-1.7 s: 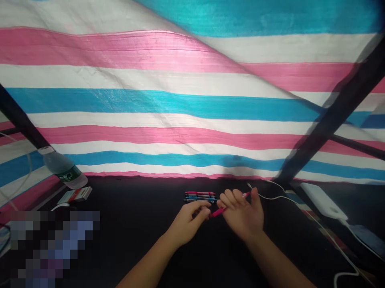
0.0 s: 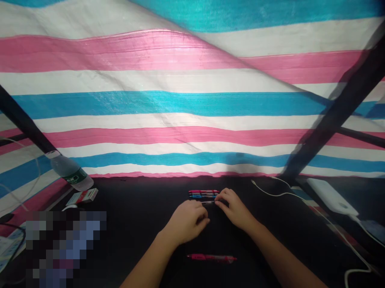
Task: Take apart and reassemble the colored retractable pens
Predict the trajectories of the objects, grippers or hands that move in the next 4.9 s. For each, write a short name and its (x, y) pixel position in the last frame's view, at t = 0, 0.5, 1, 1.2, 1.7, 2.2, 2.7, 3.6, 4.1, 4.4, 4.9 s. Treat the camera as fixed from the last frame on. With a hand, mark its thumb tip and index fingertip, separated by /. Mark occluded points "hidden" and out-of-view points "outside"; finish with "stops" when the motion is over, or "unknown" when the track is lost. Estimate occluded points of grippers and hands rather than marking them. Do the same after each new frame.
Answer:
black retractable pen: (206, 202) (209, 210) (210, 207) (210, 206) (210, 206) (208, 208) (211, 210) (216, 199) (218, 203) (219, 202) (220, 201)
thin pen ink refill: hidden hidden hidden hidden hidden hidden hidden hidden (194, 198) (201, 205) (199, 206)
left hand: (208, 221)/(206, 222) (207, 212)/(208, 208) (204, 198)/(205, 201) (200, 194)/(195, 207) (204, 204)/(201, 201) (206, 213)/(204, 208) (204, 210)/(204, 214) (195, 197)/(198, 199) (206, 199)/(206, 206) (213, 207)/(213, 210) (211, 207)/(210, 207)
right hand: (216, 201)/(215, 203) (212, 209)/(213, 218) (211, 206)/(209, 218) (207, 209)/(205, 210) (207, 210)/(205, 211) (208, 211)/(205, 210) (209, 212)/(207, 212) (214, 199)/(209, 199) (213, 204)/(212, 204) (214, 203)/(215, 204) (219, 201)/(217, 200)

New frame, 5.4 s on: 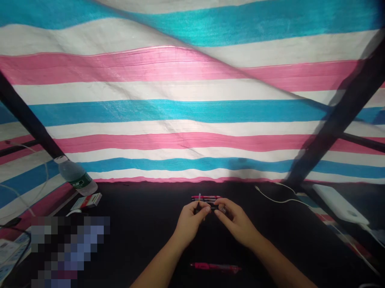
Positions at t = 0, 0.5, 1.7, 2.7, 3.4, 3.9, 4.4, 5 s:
black retractable pen: (219, 207) (222, 205) (219, 206) (219, 202) (209, 211) (210, 205) (203, 212) (194, 200)
thin pen ink refill: (199, 204) (192, 199) (195, 201) (195, 201) (197, 202) hidden hidden (206, 211)
left hand: (212, 207)/(210, 209) (204, 201)/(205, 202) (209, 205)/(208, 206) (208, 204)/(207, 206) (212, 209)/(210, 206) (209, 212)/(211, 204) (214, 220)/(207, 203) (201, 203)/(199, 198)
right hand: (217, 210)/(215, 207) (222, 199)/(218, 207) (217, 204)/(216, 213) (233, 192)/(225, 199) (211, 220)/(206, 220) (224, 201)/(229, 216) (211, 218)/(212, 230) (210, 223)/(204, 226)

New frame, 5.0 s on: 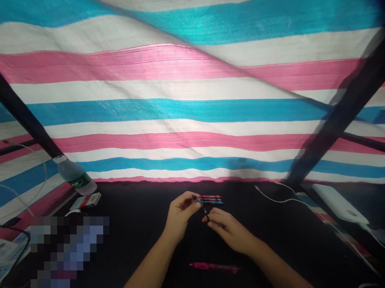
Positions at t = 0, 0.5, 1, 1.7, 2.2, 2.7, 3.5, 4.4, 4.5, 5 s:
black retractable pen: (194, 200) (191, 197) (195, 204) (191, 202) (192, 201) (193, 202) (203, 205) (199, 205) (199, 205) (214, 211)
thin pen ink refill: (205, 211) (210, 210) (213, 217) (214, 214) (210, 211) (209, 208) (209, 207) (208, 207) (208, 208) hidden
left hand: (200, 203)/(198, 198) (194, 198)/(190, 192) (205, 205)/(205, 198) (194, 194)/(195, 192) (200, 197)/(201, 198) (202, 200)/(204, 201) (203, 203)/(209, 202) (201, 208)/(202, 201) (201, 209)/(200, 198) (214, 213)/(213, 208)
right hand: (209, 223)/(204, 226) (211, 217)/(206, 216) (212, 220)/(215, 228) (215, 212)/(207, 214) (212, 216)/(208, 217) (211, 215)/(208, 214) (214, 212)/(209, 210) (217, 213)/(211, 213) (216, 214)/(210, 213) (211, 218)/(215, 215)

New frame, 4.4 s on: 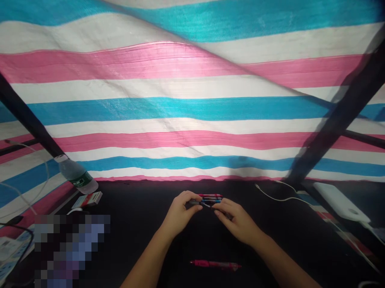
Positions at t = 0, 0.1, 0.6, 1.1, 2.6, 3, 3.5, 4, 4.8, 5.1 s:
black retractable pen: (200, 203) (200, 203) (214, 209) (214, 209) (206, 204) (208, 204) (208, 203) (208, 206) stops
left hand: (201, 207)/(202, 200) (202, 207)/(200, 197) (214, 211)/(213, 206) (213, 209)/(210, 206) (204, 202)/(202, 198) (207, 204)/(205, 198) (208, 205)/(208, 201) (210, 208)/(210, 203) stops
right hand: (217, 212)/(211, 211) (217, 212)/(210, 211) (211, 216)/(215, 214) (213, 214)/(216, 213) (214, 213)/(209, 209) (216, 209)/(214, 210) (217, 207)/(212, 207) (215, 207)/(214, 217) (215, 208)/(213, 219) (214, 208)/(215, 221)

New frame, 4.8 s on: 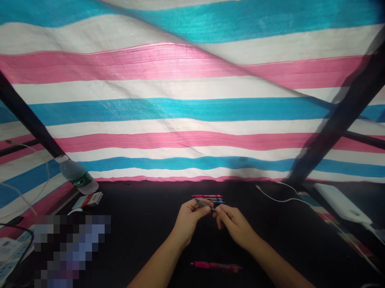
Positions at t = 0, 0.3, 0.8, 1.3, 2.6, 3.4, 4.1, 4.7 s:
black retractable pen: (210, 207) (211, 208) (210, 208) (215, 204) (249, 199) (248, 200) (222, 231) (219, 257)
left hand: (211, 209)/(211, 203) (211, 208)/(211, 204) (211, 208)/(211, 204) (212, 210)/(210, 202) (215, 218)/(216, 216) (215, 215)/(216, 214) (212, 238)/(214, 237) (209, 260)/(212, 256)
right hand: (215, 209)/(214, 220) (215, 209)/(216, 222) (214, 210)/(216, 222) (229, 200)/(220, 201) (269, 185)/(266, 202) (270, 184)/(264, 203) (257, 185)/(242, 188) (241, 191)/(232, 195)

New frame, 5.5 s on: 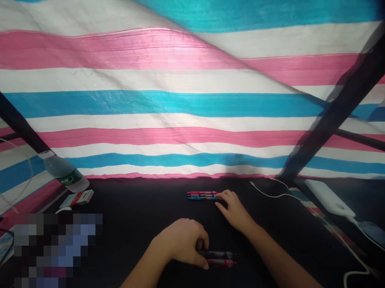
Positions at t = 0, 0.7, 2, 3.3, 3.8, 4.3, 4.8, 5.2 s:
blue retractable pen: (203, 198) (204, 200) (208, 209) (208, 212) (208, 210) (208, 212) (215, 206) (223, 205)
left hand: (210, 274)/(208, 253) (212, 257)/(207, 249) (200, 198)/(201, 200) (205, 209)/(205, 211) (199, 210)/(205, 207) (204, 215)/(206, 216) (195, 205)/(201, 205) (195, 194)/(197, 196)
right hand: (217, 203)/(213, 199) (217, 202)/(215, 201) (210, 209)/(208, 219) (208, 216)/(208, 220) (209, 214)/(209, 215) (208, 215)/(208, 215) (211, 205)/(211, 208) (220, 193)/(215, 199)

